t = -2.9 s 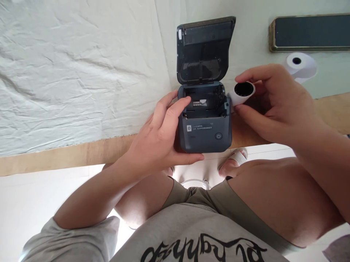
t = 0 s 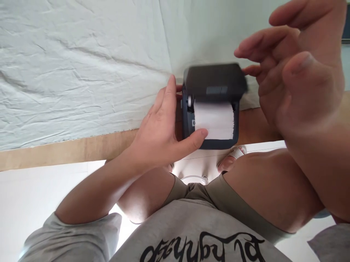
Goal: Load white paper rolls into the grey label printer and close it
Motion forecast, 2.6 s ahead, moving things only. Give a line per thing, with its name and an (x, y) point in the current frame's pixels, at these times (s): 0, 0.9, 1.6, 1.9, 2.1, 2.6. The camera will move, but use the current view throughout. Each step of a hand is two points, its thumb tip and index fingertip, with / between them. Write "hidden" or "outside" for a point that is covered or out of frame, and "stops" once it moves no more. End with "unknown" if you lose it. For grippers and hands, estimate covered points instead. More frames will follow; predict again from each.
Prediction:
white paper roll with wide core: (213, 111) (215, 120) stops
left hand: (201, 133)/(185, 72) (206, 154)/(198, 90) (205, 155)/(193, 100) (201, 153)/(193, 100) (197, 149)/(189, 97) (202, 153)/(195, 104)

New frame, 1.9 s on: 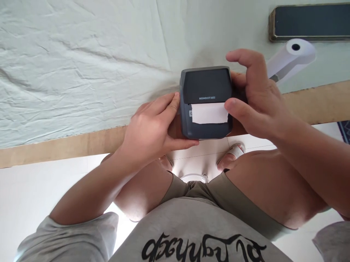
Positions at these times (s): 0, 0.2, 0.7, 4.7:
white paper roll with wide core: (209, 112) (208, 111) (209, 112) (327, 47)
white paper roll with narrow core: (287, 59) (287, 59) (287, 59) (210, 68)
left hand: (198, 144)/(189, 95) (195, 140)/(185, 92) (199, 144)/(192, 98) (167, 118)/(149, 133)

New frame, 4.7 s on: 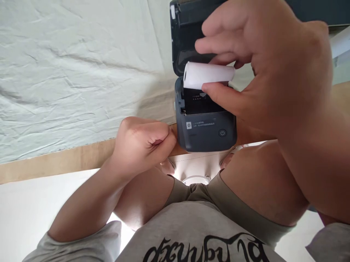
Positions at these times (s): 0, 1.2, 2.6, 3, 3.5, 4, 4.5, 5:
white paper roll with narrow core: (209, 76) (204, 100) (207, 120) (206, 119) (203, 118) (208, 120) (206, 117) (208, 111)
left hand: (163, 130)/(143, 151) (189, 150)/(201, 123) (188, 148)/(198, 101) (187, 146)/(195, 109) (192, 150)/(183, 94) (202, 157)/(184, 97) (202, 153)/(183, 100) (193, 138)/(181, 100)
right hand: (208, 82)/(198, 47) (219, 98)/(215, 78) (213, 89)/(210, 72) (209, 93)/(206, 75) (220, 105)/(209, 68) (222, 112)/(220, 69) (224, 110)/(218, 65) (221, 92)/(229, 54)

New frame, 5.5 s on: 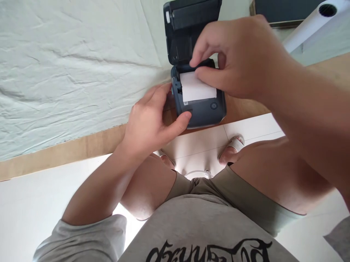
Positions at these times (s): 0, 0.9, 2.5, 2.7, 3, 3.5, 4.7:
grey label printer: (199, 96) (199, 95) (197, 89) (199, 89) (199, 90) (197, 94) (198, 88)
white paper roll with wide core: (307, 29) hidden hidden hidden (198, 67) (194, 88) (202, 99)
white paper roll with narrow core: (197, 83) hidden (244, 57) stops
left hand: (191, 116)/(180, 87) (172, 109)/(186, 90) (176, 109)/(177, 66) (178, 106)/(177, 69) (178, 105)/(176, 69) (182, 100)/(173, 75) (202, 115)/(179, 67)

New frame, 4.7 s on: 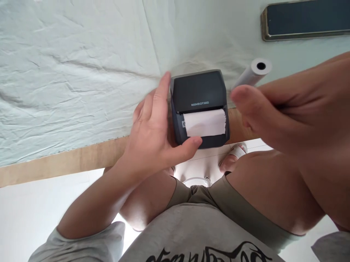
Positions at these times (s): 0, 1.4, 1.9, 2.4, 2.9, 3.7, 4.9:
white paper roll with wide core: (205, 120) (200, 118) (196, 118) (200, 118) (202, 111) (194, 99) (328, 32)
left hand: (204, 142)/(181, 83) (199, 150)/(179, 91) (199, 145)/(180, 94) (197, 144)/(181, 102) (187, 141)/(179, 104) (159, 133)/(136, 157) (161, 135)/(132, 157)
right hand: (240, 89)/(271, 119) (211, 98)/(237, 121) (207, 97)/(233, 115) (210, 101)/(235, 114) (203, 100)/(227, 115) (222, 63)/(230, 67) (289, 32)/(304, 42)

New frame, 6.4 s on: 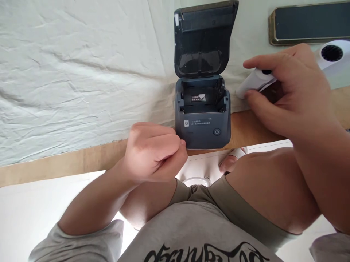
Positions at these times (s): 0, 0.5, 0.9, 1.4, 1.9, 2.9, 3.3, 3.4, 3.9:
white paper roll with narrow core: (255, 81) (236, 78) (207, 80) (202, 103) (203, 110) (205, 121) (208, 117) (207, 117) (210, 121)
left hand: (173, 138)/(150, 161) (179, 132)/(154, 160) (179, 133)/(154, 160) (188, 136)/(180, 131) (197, 149)/(201, 130) (197, 135)/(198, 105) (206, 124)/(198, 109) (208, 110)/(192, 105) (204, 139)/(197, 99)
right hand: (246, 92)/(239, 65) (229, 89)/(213, 76) (208, 86)/(207, 77) (211, 111)/(212, 110) (233, 90)/(232, 51) (210, 93)/(201, 80) (219, 98)/(211, 76) stops

